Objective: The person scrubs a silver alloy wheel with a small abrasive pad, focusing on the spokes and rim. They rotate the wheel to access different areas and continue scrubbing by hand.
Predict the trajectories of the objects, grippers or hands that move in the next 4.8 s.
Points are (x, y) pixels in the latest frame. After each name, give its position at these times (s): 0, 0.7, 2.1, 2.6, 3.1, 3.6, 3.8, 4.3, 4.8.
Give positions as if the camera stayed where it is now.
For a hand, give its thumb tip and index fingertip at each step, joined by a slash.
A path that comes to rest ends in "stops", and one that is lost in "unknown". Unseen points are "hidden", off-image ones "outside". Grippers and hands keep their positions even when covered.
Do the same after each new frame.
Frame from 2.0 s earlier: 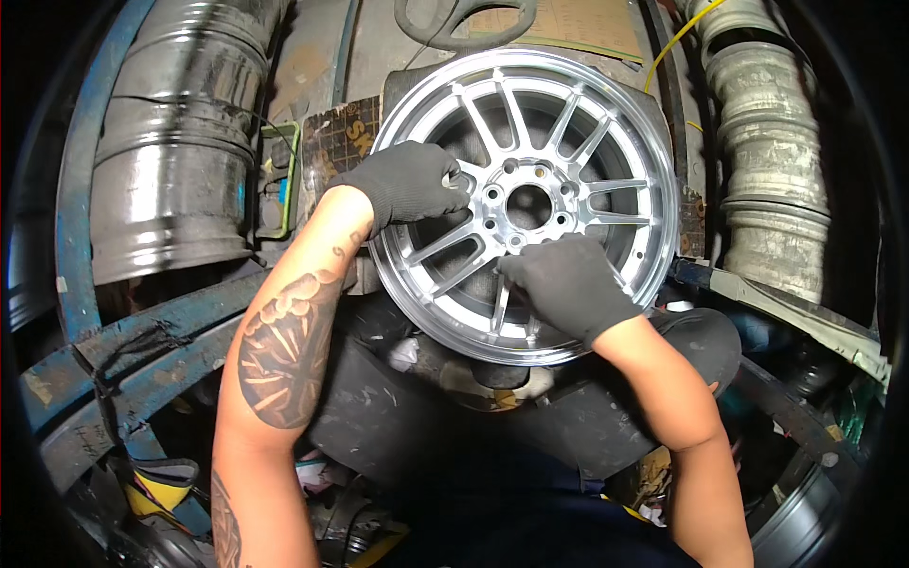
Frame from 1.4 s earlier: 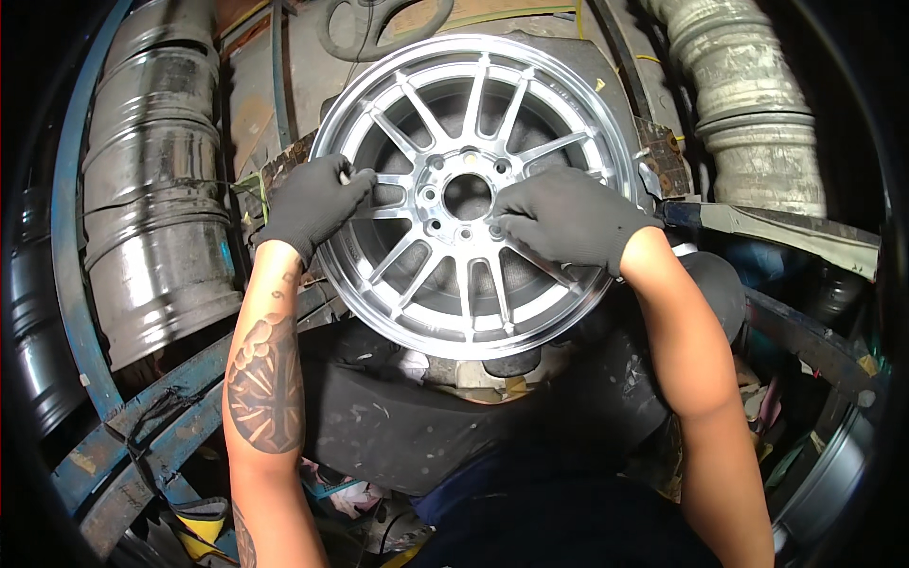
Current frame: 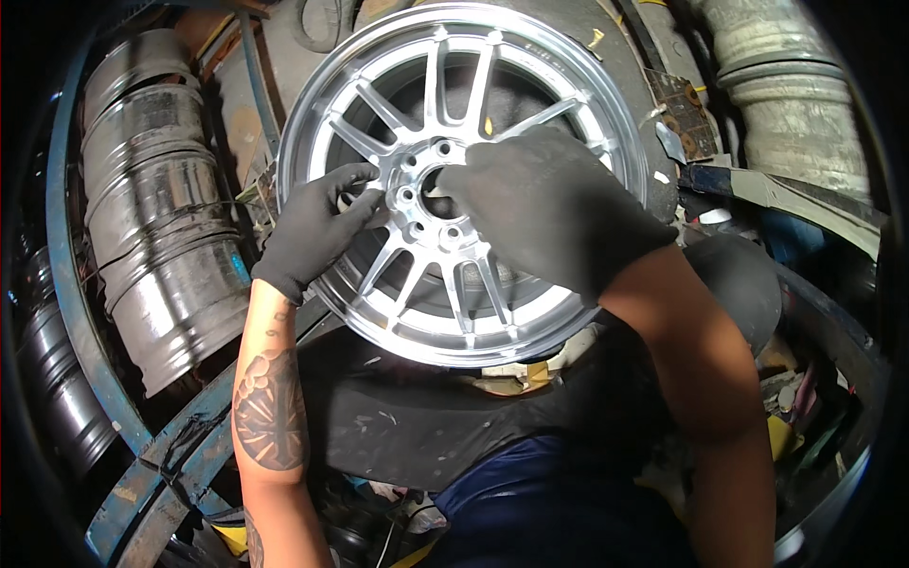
small gray abrasive pad: hidden hidden (320, 194) (335, 243) (341, 164) (362, 178) (377, 185) (397, 181) (420, 177)
left hand: (376, 196)/(375, 177) (377, 193)/(375, 178) (337, 193)/(320, 176) (317, 198)/(342, 195) (315, 118)/(343, 122) (293, 126)/(376, 97) (304, 128)/(389, 108) (340, 124)/(384, 119) (361, 122)/(380, 115)
right hand: (480, 198)/(466, 188) (520, 173)/(497, 161) (528, 149)/(553, 141) (487, 187)/(536, 168) (484, 279)/(530, 242) (382, 200)/(386, 123) (385, 192)/(391, 144) (391, 198)/(399, 162) (414, 201)/(411, 182)

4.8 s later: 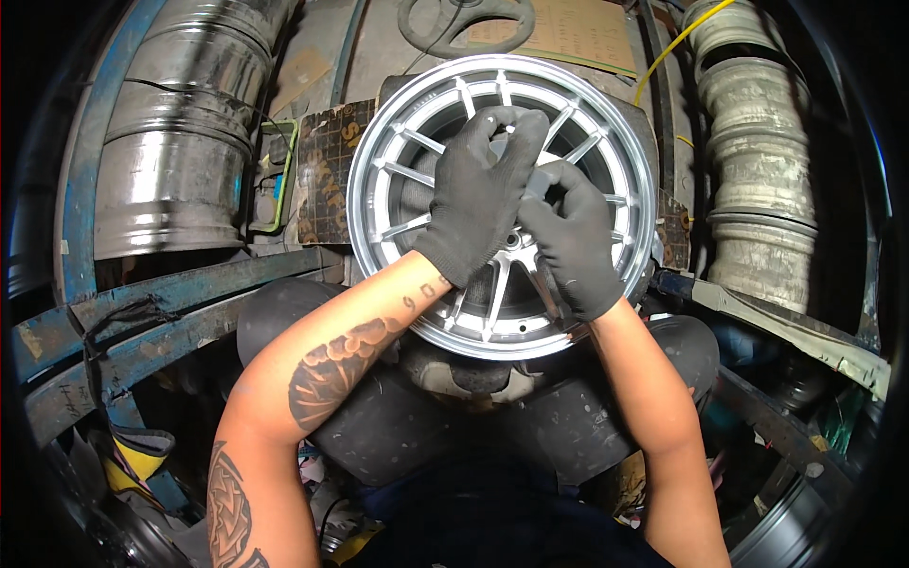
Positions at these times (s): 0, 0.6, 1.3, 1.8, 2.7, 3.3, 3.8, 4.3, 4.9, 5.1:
small gray abrasive pad: (537, 185) (569, 199) (481, 276) (473, 276) (502, 281) (542, 235) (565, 160) (513, 159) (544, 157) (553, 159)
left hand: (541, 126)/(530, 128) (555, 177)/(550, 175) (483, 156)/(463, 140) (494, 175)/(484, 146) (477, 174)/(469, 161) (435, 221)/(437, 205) (438, 229)/(430, 220) (451, 272)/(442, 264) (417, 332)/(412, 324) (401, 311)/(399, 308)
right hand: (518, 199)/(518, 185) (563, 186)/(533, 176) (500, 295)/(483, 276) (494, 293)/(478, 276) (516, 293)/(509, 286) (550, 240)/(551, 243) (565, 172)/(546, 178) (528, 177)/(513, 160) (559, 182)/(548, 160) (564, 184)/(555, 164)

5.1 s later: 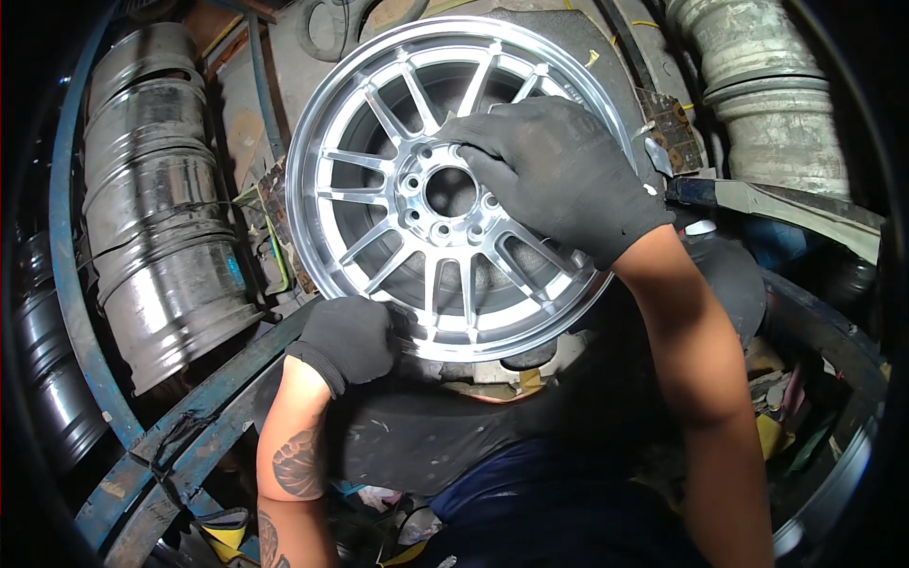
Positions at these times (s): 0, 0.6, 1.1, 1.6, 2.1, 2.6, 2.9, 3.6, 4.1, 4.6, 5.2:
small gray abrasive pad: (445, 133) (445, 136) (550, 131) (552, 187) (543, 99) (453, 157) (460, 145) (459, 159) (456, 163) (459, 158) (442, 156)
left hand: (391, 344)/(392, 338) (389, 352)/(394, 331) (409, 363)/(406, 349) (350, 268)/(348, 239) (402, 251)/(382, 230) (431, 370)/(436, 353) (449, 387)/(470, 348) (423, 376)/(413, 366) (461, 384)/(479, 346) (431, 372)/(436, 348) (487, 377)/(514, 353)
right hand: (468, 157)/(455, 136) (470, 166)/(453, 141) (574, 140)/(566, 121) (559, 192)/(562, 186) (550, 108)/(560, 128) (476, 176)/(463, 154) (485, 166)/(476, 143) (491, 180)/(476, 157) (486, 183)/(473, 165) (487, 181)/(472, 161) (474, 182)/(454, 153)

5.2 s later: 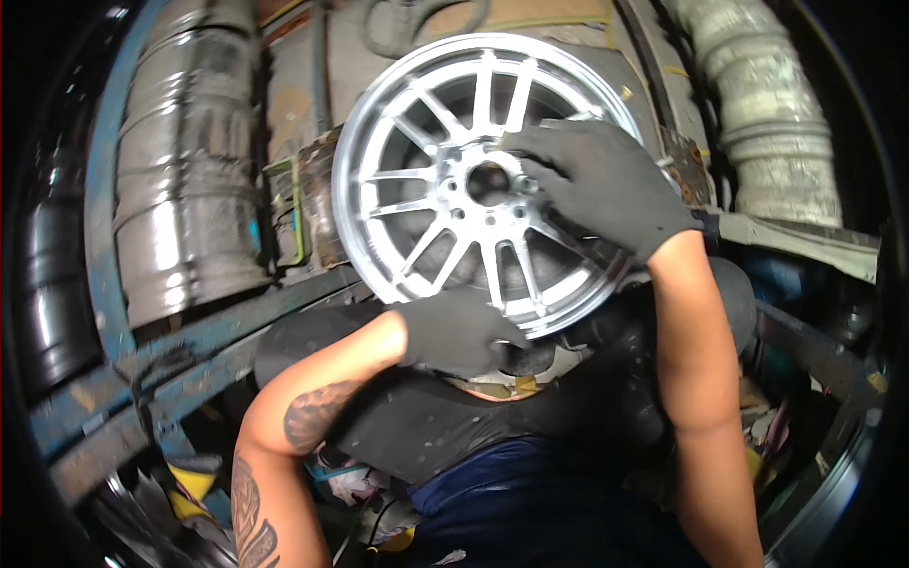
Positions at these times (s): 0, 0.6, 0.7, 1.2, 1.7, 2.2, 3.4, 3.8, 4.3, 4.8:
small gray abrasive pad: (504, 142) (565, 279) (509, 319) (415, 425) hidden hidden (324, 412) (381, 249) (456, 216) (444, 240)
left hand: (499, 354)/(525, 339) (463, 317)/(490, 296) (391, 379)/(392, 336) (393, 477)/(366, 447) (365, 383)/(367, 373) (353, 377)/(354, 368) (320, 421)/(294, 391) (423, 299)/(303, 156) (444, 249)/(444, 177) (422, 245)/(417, 198)
right hand: (527, 168)/(513, 143) (581, 283)/(570, 237) (518, 334)/(519, 283) (460, 411)/(465, 382) (434, 486)/(405, 483) (429, 490)/(403, 486) (457, 465)/(411, 446) (393, 282)/(399, 253) (510, 265)/(461, 246) (517, 274)/(471, 252)

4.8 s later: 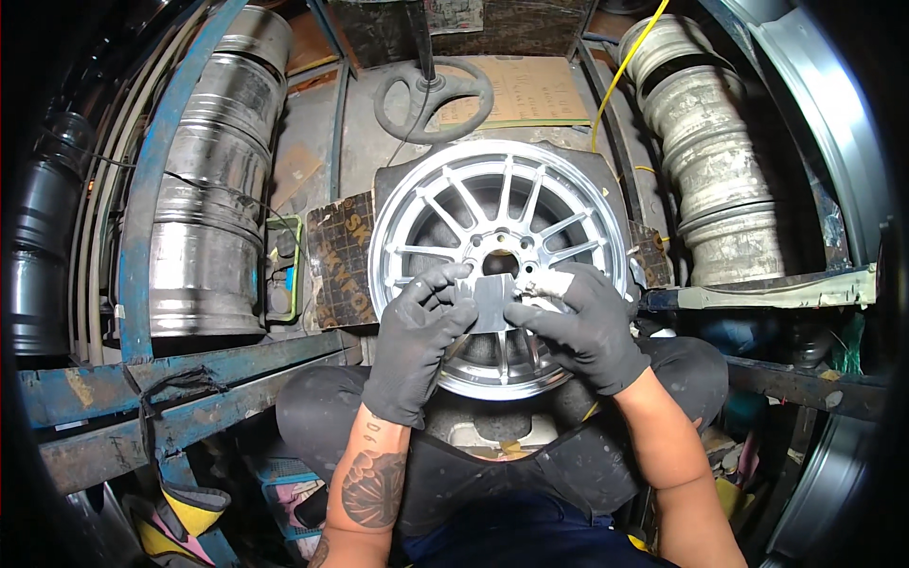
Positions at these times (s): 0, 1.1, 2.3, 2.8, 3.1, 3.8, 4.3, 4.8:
small gray abrasive pad: (487, 304) (506, 309) (548, 294) (562, 300) (564, 301) (536, 294) (532, 350) (555, 365)
left hand: (473, 306)/(465, 270) (475, 295)/(471, 290) (533, 296)/(521, 268) (548, 283)/(534, 273) (552, 286)/(535, 271) (520, 279)/(511, 269) (523, 340)/(516, 324) (545, 350)/(545, 340)
right hand: (538, 332)/(513, 312) (532, 300)/(528, 270) (567, 281)/(567, 254) (580, 269)/(566, 257) (586, 269)/(571, 255) (548, 261)/(534, 254) (542, 320)/(530, 313) (567, 346)/(556, 335)

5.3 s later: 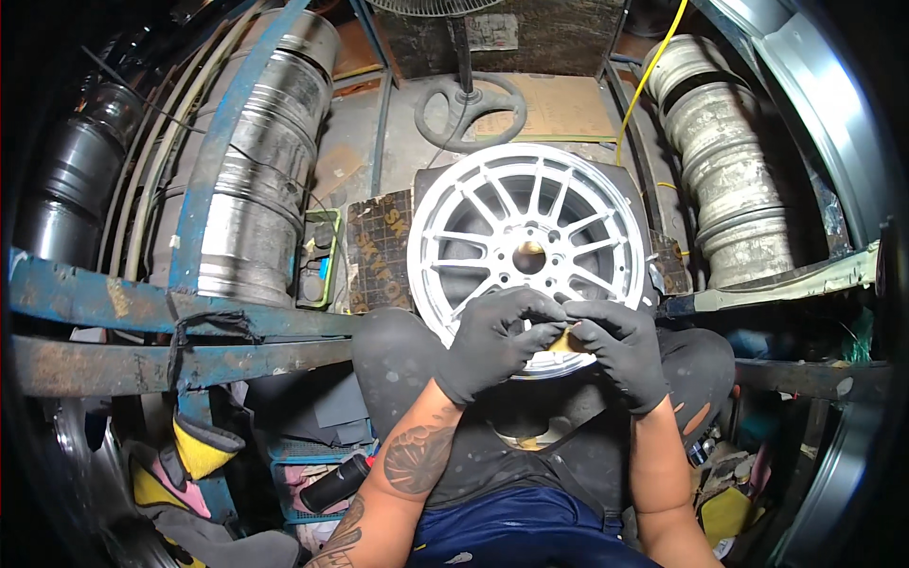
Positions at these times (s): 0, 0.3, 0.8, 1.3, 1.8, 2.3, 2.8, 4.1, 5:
small gray abrasive pad: (564, 338) (571, 334) (560, 330) (563, 347) (551, 349) (548, 353) (553, 344) (563, 324) (563, 311)
left hand: (551, 333)/(554, 317) (554, 331)/(555, 315) (554, 314)/(548, 311) (556, 319)/(552, 314) (549, 323)/(544, 311) (547, 324)/(543, 317) (552, 332)/(549, 313) (549, 319)/(544, 309) (553, 317)/(552, 306)

